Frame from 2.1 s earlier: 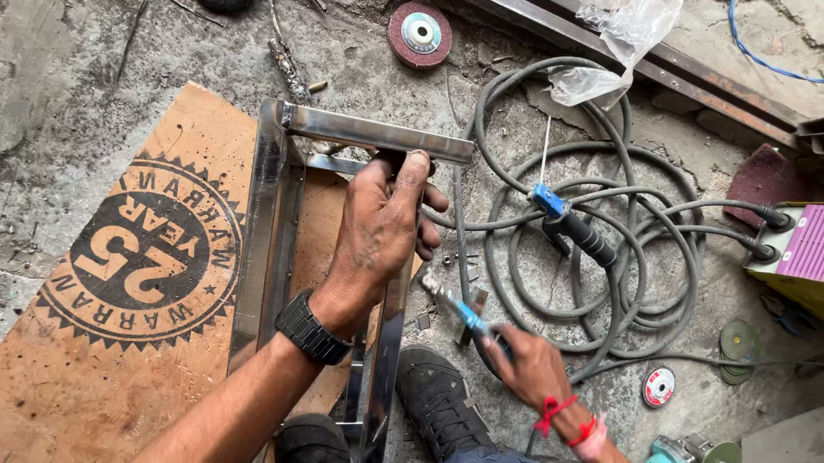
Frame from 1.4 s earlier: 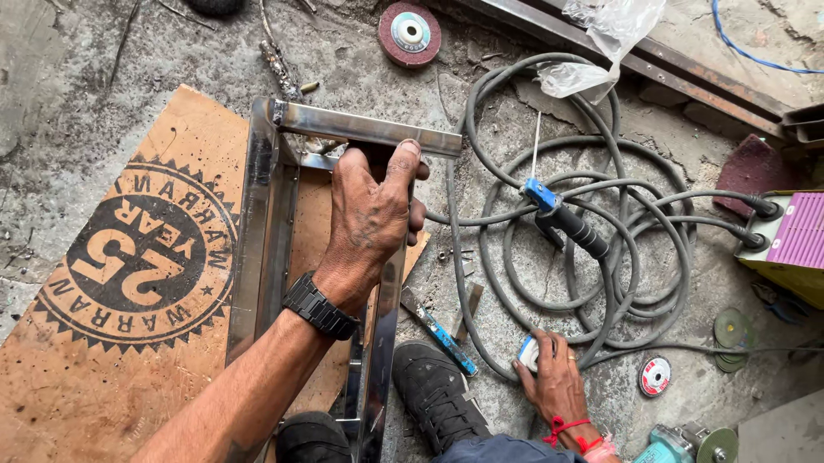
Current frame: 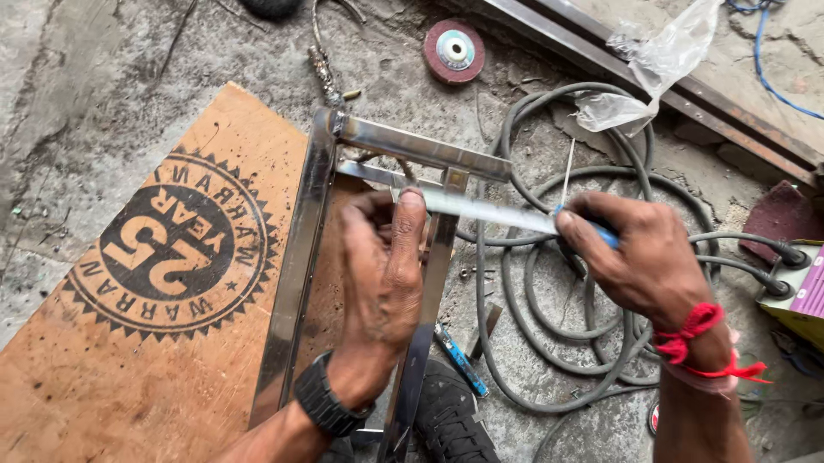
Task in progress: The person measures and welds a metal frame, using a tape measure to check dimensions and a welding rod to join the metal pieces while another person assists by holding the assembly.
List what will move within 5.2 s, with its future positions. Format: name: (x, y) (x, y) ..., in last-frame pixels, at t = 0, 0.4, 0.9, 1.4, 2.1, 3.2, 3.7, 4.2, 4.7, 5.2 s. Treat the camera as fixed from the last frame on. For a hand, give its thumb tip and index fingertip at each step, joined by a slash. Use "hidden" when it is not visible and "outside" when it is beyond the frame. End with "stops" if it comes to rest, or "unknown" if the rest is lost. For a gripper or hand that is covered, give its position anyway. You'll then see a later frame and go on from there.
small hammer with blue handle: (458, 358) (458, 358) (458, 358) (458, 358) hidden (436, 171) (434, 172) (537, 148) (532, 192) (511, 197)
blue and white tape measure: (592, 234) (545, 221) (543, 216) (541, 218) (557, 390) stops
left hand: (416, 204)/(412, 208) (446, 226)/(450, 224) (460, 226)/(462, 256) (462, 227)/(452, 275) (470, 221)/(458, 271) (469, 220)/(451, 277) (468, 224)/(451, 280) (467, 221)/(449, 278) (461, 220)/(448, 278) (460, 221)/(448, 279)
right hand: (563, 220)/(558, 222) (516, 206)/(532, 204) (516, 203)/(530, 201) (519, 202)/(531, 203) (456, 349)/(476, 324) (511, 155)/(443, 142) (510, 170)/(446, 148) (529, 185)/(501, 117) (547, 222)/(537, 170) (545, 239)/(526, 193)

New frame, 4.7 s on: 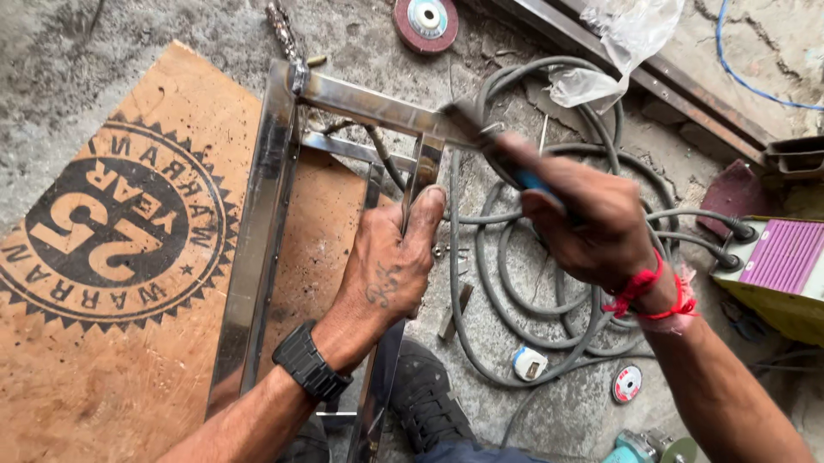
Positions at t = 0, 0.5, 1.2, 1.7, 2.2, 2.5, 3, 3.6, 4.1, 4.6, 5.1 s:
small hammer with blue handle: (509, 161) (486, 168) (465, 262) stops
blue and white tape measure: (529, 363) (529, 363) (529, 363) (529, 363) (529, 363) (520, 362) (527, 334) (478, 259) (467, 258) (562, 266) (656, 224)
steel square-tube frame: (335, 247) (335, 250) (328, 252) (324, 253) (312, 239) (318, 246) (325, 249) (329, 250) stops
left hand: (435, 193)/(421, 254) (433, 194)/(421, 255) (430, 194)/(422, 250) (425, 194)/(429, 241) (418, 204)/(401, 262) (425, 194)/(413, 252) (429, 189)/(413, 248) (429, 193)/(428, 244) (430, 194)/(429, 239) (432, 192)/(418, 251) (435, 190)/(419, 253)
right hand: (522, 194)/(514, 138) (519, 213)/(500, 165) (484, 238)/(485, 177) (433, 205)/(424, 134) (503, 301)/(512, 289) (508, 377)/(528, 341) (511, 344)/(519, 311) (447, 271)/(465, 223) (434, 285)/(452, 222) (549, 269)/(541, 258) (631, 219)/(619, 214)

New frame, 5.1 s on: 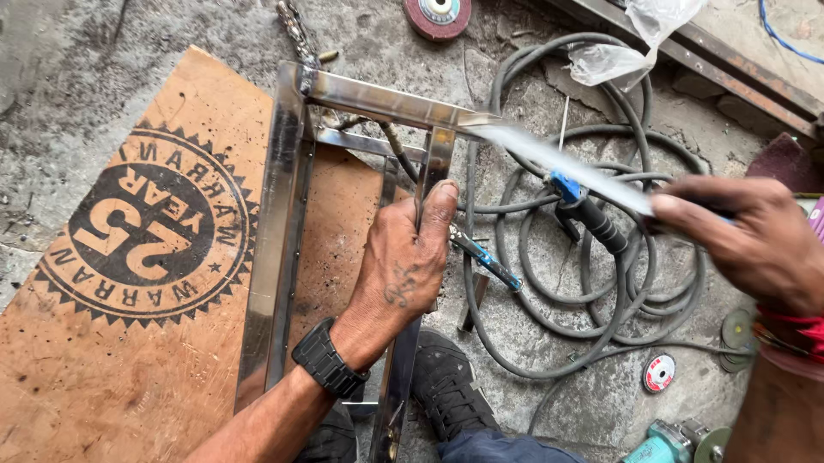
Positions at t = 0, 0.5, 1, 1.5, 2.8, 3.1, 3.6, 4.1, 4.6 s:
blue and white tape measure: (689, 216) (586, 178) (605, 175) (471, 146) stops
blue and black electrode holder with welding rod: (583, 210) (583, 210) (583, 210) (583, 210) (653, 189) (682, 352) (604, 342) (604, 337) (610, 338)
right hand: (662, 208)/(648, 202) (548, 171)/(550, 169) (591, 130)/(567, 148) (404, 179)/(413, 157) (609, 234)/(638, 204) (598, 365)/(653, 315) (546, 389)/(654, 337) (547, 388)/(628, 324) (544, 387)/(637, 316)

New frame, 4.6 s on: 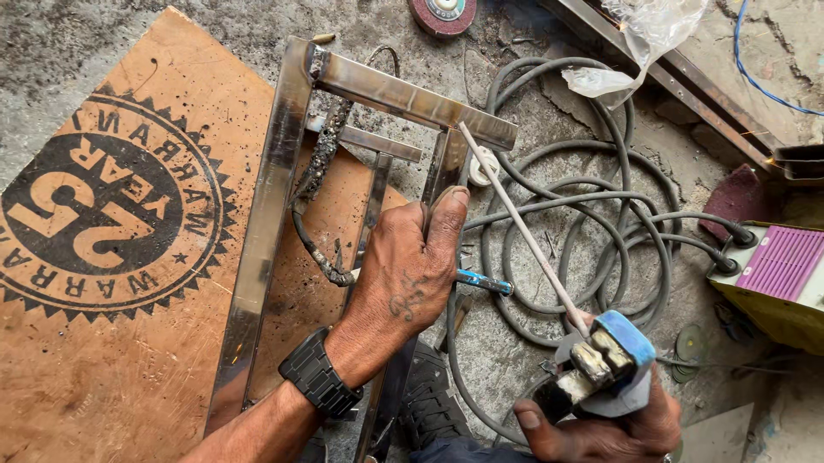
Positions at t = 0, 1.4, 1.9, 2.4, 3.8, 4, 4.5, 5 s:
blue and white tape measure: (483, 166) (483, 166) (483, 166) (483, 166) hidden (466, 148) (480, 150) (428, 344)
blue and black electrode holder with welding rod: (605, 361) (600, 349) (605, 341) (584, 333) (495, 225) stops
steel square-tube frame: (348, 244) (340, 238) (322, 224) (312, 215) (338, 281) (329, 287) (332, 268) (323, 300)
left hand: (462, 198)/(434, 255) (447, 188)/(436, 222) (440, 165)/(412, 232) (431, 148)/(407, 224) (403, 363)/(367, 374) outside outside outside
right hand: (528, 404)/(625, 338) (542, 380)/(576, 359) (522, 391)/(632, 334) (628, 347)/(566, 319) (445, 163)/(447, 115) (446, 158)/(445, 114) (461, 160)/(480, 132) (399, 360)/(413, 345)

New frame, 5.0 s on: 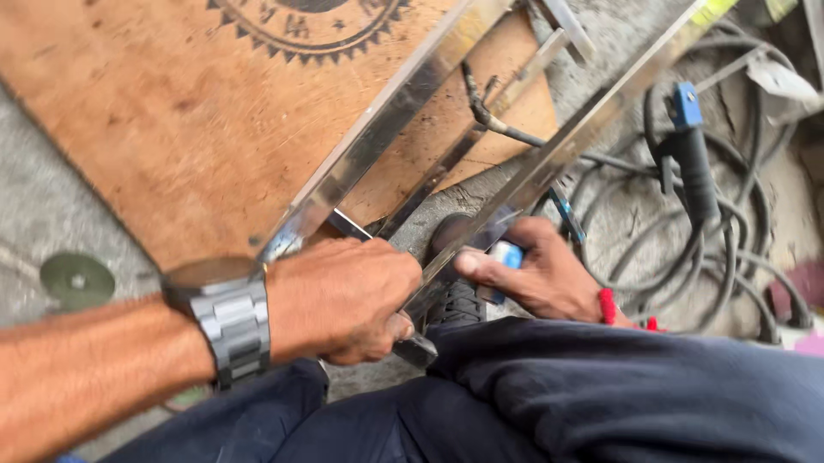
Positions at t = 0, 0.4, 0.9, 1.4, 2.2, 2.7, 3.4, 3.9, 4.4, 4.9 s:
blue and white tape measure: (505, 261) (497, 268) (460, 433) (499, 330) (511, 397) (493, 395) (489, 393) (491, 392) (500, 391) (498, 386)
steel square-tube frame: (451, 161) (432, 166) (437, 131) (445, 142) (445, 142) (422, 182) (410, 181) (410, 179) stops
left hand: (401, 332)/(379, 306) (397, 323)/(369, 287) (373, 311)/(340, 290) (461, 320)/(458, 276) (341, 321)/(337, 324) (371, 311)/(390, 306) (372, 293)/(380, 263) (372, 302)/(373, 284) (383, 346)/(360, 316) (426, 360)/(351, 286)
right hand: (476, 259)/(485, 257) (473, 243)/(459, 247) (451, 439)/(450, 377) (492, 355)/(478, 288) (473, 348)/(478, 381) (453, 341)/(450, 377) (453, 341)/(447, 377) (451, 343)/(450, 386) (456, 340)/(454, 383) (457, 334)/(451, 370)

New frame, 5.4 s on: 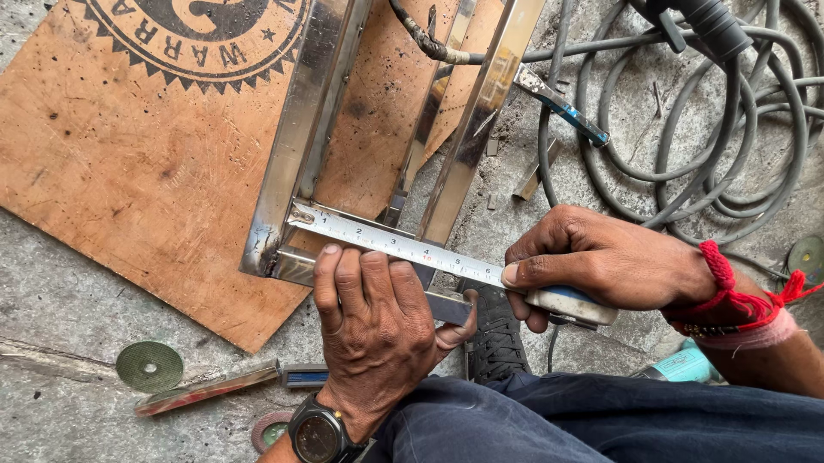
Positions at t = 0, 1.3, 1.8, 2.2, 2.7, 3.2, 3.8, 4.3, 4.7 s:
blue and white tape measure: (570, 305) (578, 300) (576, 295) (584, 287) stops
steel square-tube frame: (386, 135) (398, 129) (399, 120) (401, 124) (402, 125) (405, 126) (395, 133) stops
left hand: (486, 306)/(387, 272) (469, 288)/(400, 266) (498, 297)/(403, 263) (485, 272)/(406, 255) (483, 274)/(410, 252) (485, 274)/(413, 255) (506, 313)/(410, 252) (487, 278)/(411, 267) (482, 274)/(418, 263)
right hand: (505, 275)/(520, 317) (514, 268)/(535, 314) (515, 266)/(534, 309) (521, 259)/(545, 303) (520, 260)/(543, 302) (518, 259)/(535, 299) stops

